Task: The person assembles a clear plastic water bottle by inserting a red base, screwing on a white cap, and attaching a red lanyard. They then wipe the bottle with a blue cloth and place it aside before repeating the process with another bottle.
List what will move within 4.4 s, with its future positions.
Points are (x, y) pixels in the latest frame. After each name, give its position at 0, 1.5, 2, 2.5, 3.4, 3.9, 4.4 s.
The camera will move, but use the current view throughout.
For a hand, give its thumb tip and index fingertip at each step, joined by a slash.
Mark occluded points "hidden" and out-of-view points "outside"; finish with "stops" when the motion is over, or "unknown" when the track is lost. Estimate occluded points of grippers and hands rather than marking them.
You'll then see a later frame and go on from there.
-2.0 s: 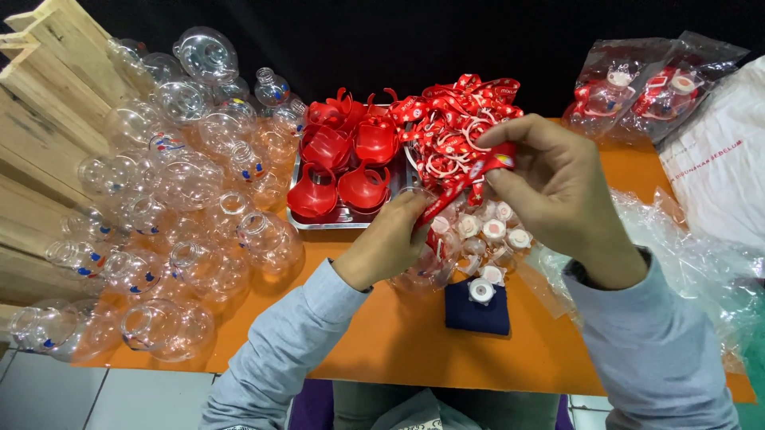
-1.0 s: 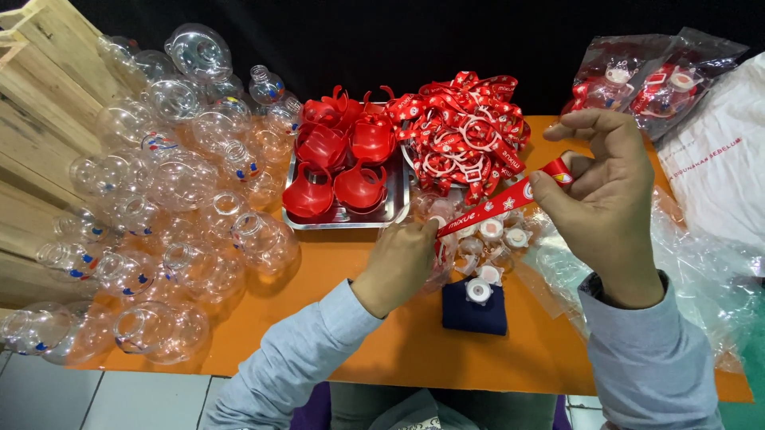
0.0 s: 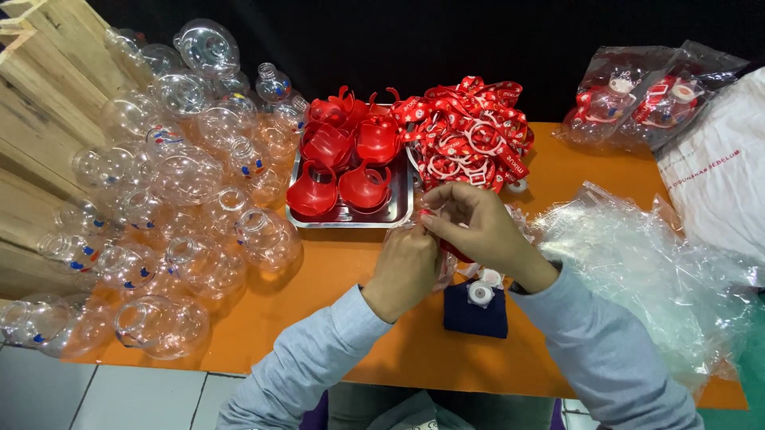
red patterned lanyard: (440, 234) (413, 219) (443, 240) (447, 234) (449, 229) (436, 228) (438, 236)
left hand: (436, 249)/(430, 241) (430, 236)/(438, 205) (433, 232)/(431, 223) (423, 232)/(428, 222) (425, 229)/(427, 219) (423, 234)/(423, 226) (429, 231)/(426, 227)
right hand: (427, 223)/(427, 202) (437, 237)/(431, 231) (445, 250)/(437, 229) (440, 247)/(462, 185) (470, 244)/(466, 224) (444, 245)/(440, 217) (440, 248)/(440, 226)

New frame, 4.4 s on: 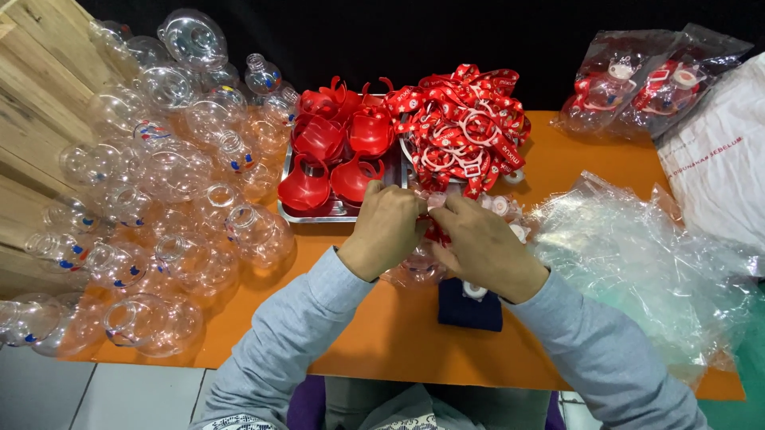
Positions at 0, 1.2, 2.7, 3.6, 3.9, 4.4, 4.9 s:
red patterned lanyard: (432, 229) (423, 215) (419, 211) (411, 218) (409, 222) (415, 231) (410, 231)
left hand: (423, 225)/(420, 220) (403, 220)/(414, 213) (410, 218)/(417, 203) (404, 222)/(396, 217) (393, 229)/(383, 228) (400, 244)/(391, 230) (394, 251)/(394, 227)
right hand: (432, 242)/(432, 220) (435, 220)/(429, 213) (443, 213)/(442, 212) (430, 218)/(420, 216) (428, 225)/(423, 219) (431, 232)/(430, 227) (432, 231)/(425, 228)

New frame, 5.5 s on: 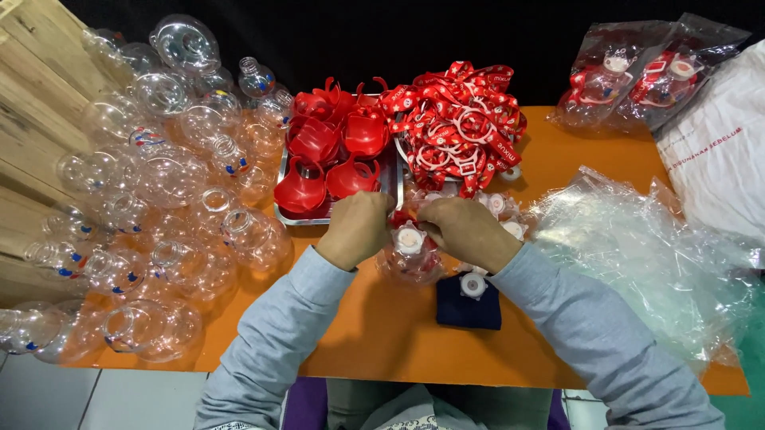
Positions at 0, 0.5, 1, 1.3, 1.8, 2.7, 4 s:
left hand: (382, 234)/(384, 222) (394, 226)/(392, 215) (383, 236)/(383, 228) (381, 225)/(383, 222) (376, 240)/(377, 226) (374, 236)/(383, 220) (375, 226)/(366, 226)
right hand: (423, 227)/(418, 226) (421, 234)/(412, 231) (431, 241)/(425, 239) (442, 237)/(432, 234) (437, 241)/(434, 235) (436, 253)/(430, 242) (452, 224)/(437, 233)

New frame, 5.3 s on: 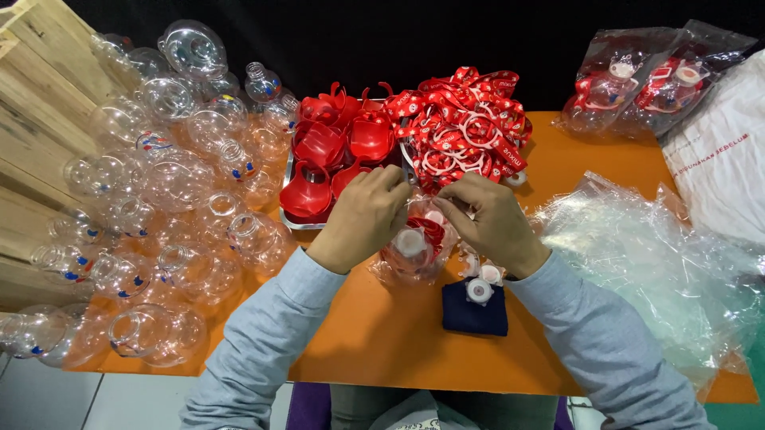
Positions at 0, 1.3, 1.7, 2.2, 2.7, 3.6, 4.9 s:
capped clear bottle in plastic bag: (414, 245) (404, 245) (400, 245) (436, 246) (612, 150) (592, 74) (496, 85)
red patterned lanyard: (423, 227) (408, 223) (404, 224) (433, 228) (635, 125) (592, 66) (492, 78)
left hand: (398, 206)/(398, 206) (362, 209)/(361, 212) (347, 208)/(363, 179) (388, 242)/(400, 233) (559, 138)/(562, 131) (564, 128)/(540, 123) (378, 252)/(379, 241)
right hand: (437, 200)/(437, 197) (443, 210)/(432, 202) (436, 208)/(431, 200) (432, 231)/(425, 229) (622, 133)/(620, 126) (546, 149)/(553, 147) (418, 248)/(405, 232)

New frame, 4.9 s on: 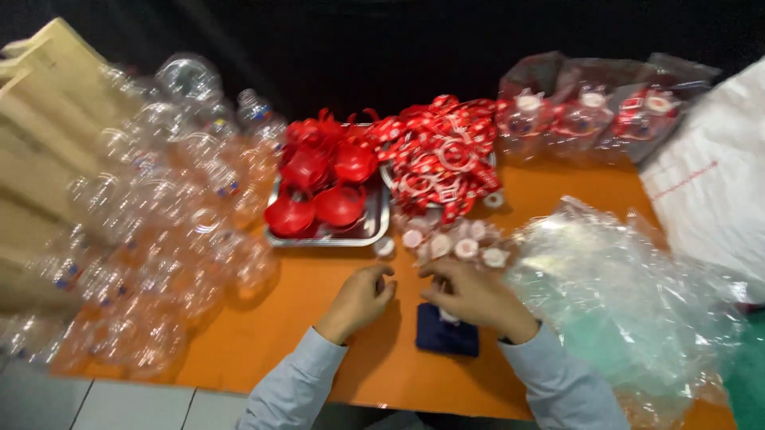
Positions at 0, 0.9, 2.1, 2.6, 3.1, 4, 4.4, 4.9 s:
clear plastic bottle: (137, 340) (137, 340) (169, 344) (344, 307) (392, 291) (407, 280) (419, 252) (425, 286)
dark blue cloth: (447, 333) (447, 333) (447, 333) (447, 333) (447, 333) (488, 312) (428, 242) (431, 258)
white bottle cap: (449, 314) (449, 314) (449, 314) (449, 314) (496, 340) (501, 333) stops
left hand: (390, 287)/(393, 276) (268, 301)/(222, 271) (169, 357)/(144, 339) (351, 330)/(320, 291) (383, 321)/(358, 302) (431, 298)/(401, 252) (433, 273)/(426, 231) (438, 295)/(438, 251)
right hand: (429, 291)/(418, 273) (260, 280)/(269, 224) (199, 372)/(191, 316) (358, 340)/(362, 290) (495, 358)/(503, 339) (512, 326)/(496, 319) (434, 284)/(421, 254) (435, 295)/(422, 264)

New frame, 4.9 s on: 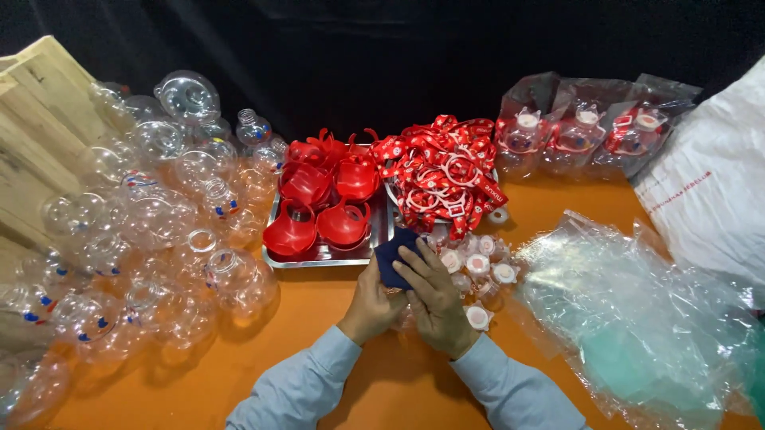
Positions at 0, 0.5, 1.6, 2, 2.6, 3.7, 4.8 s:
clear plastic bottle: (398, 287) (410, 296) (399, 299) (397, 287) (388, 269) (399, 274) (400, 279)
dark blue cloth: (399, 258) (421, 247) (413, 262) (411, 258) (398, 281) (431, 262) (424, 251)
left hand: (412, 292)/(406, 250) (410, 298)/(398, 258) (405, 285)/(399, 252) (386, 269)/(393, 246) (370, 261)/(375, 241) (393, 264)/(387, 233) (389, 263)/(399, 250)
right hand: (409, 290)/(392, 263) (424, 266)/(425, 236) (418, 298)/(402, 267) (404, 299)/(411, 253) (381, 319)/(394, 286) (400, 303)/(422, 263) (409, 299)/(425, 243)

